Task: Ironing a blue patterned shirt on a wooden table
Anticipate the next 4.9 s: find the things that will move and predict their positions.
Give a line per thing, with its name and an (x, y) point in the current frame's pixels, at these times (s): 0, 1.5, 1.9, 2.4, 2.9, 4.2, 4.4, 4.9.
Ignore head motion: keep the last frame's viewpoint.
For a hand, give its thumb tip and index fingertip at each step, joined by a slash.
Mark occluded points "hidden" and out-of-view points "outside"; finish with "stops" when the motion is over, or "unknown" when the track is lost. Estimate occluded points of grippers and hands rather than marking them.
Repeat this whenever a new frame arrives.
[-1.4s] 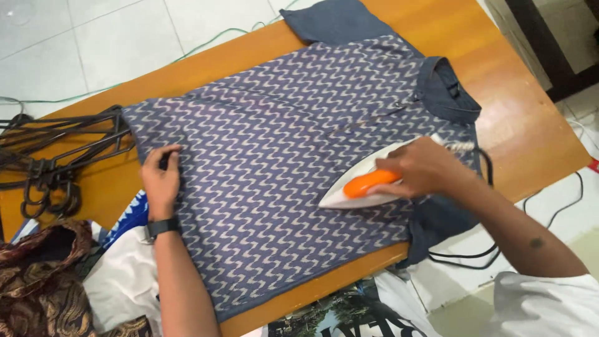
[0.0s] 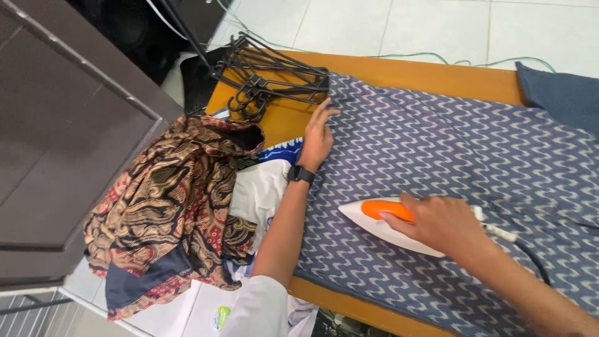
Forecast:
white iron with orange handle: (402, 222) (389, 218) (415, 237) (577, 313) (421, 272) (362, 233) (362, 245) (366, 229)
left hand: (324, 129)/(339, 114) (330, 124)/(343, 120) (328, 132)/(337, 99) (337, 117)/(351, 108) (336, 125)/(348, 115) (335, 121)/(347, 117) (335, 121)/(347, 117) (331, 124)/(344, 118)
right hand: (387, 221)/(407, 205) (375, 217)/(393, 204) (400, 239)/(422, 232) (574, 325)/outside (416, 291)/(404, 260) (355, 239)/(340, 220) (361, 257)/(343, 235) (357, 232)/(344, 215)

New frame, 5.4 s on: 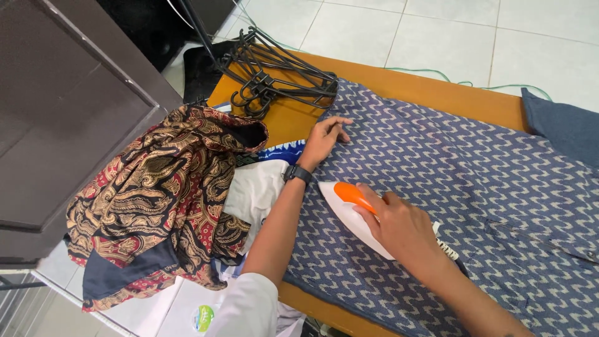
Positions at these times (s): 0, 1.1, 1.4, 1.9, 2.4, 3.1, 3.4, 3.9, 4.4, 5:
white iron with orange handle: (367, 213) (407, 250) (551, 297) (579, 297) (419, 234) (467, 261) (585, 315) (579, 314) (401, 256) (402, 261)
left hand: (338, 126)/(351, 122) (343, 131)/(356, 128) (349, 125)/(360, 125) (349, 129)/(360, 127) (346, 128)/(356, 127) (348, 129)/(362, 126) (349, 125)/(361, 123) (353, 127)/(363, 126) (346, 131)/(357, 129) (346, 129)/(356, 128)
right hand: (358, 213)/(358, 191) (402, 254)/(395, 234) (552, 301)/(533, 273) (597, 293)/(590, 269) (424, 237)/(419, 211) (466, 243)/(475, 251) outside outside (409, 269)/(388, 239) (406, 265)/(386, 246)

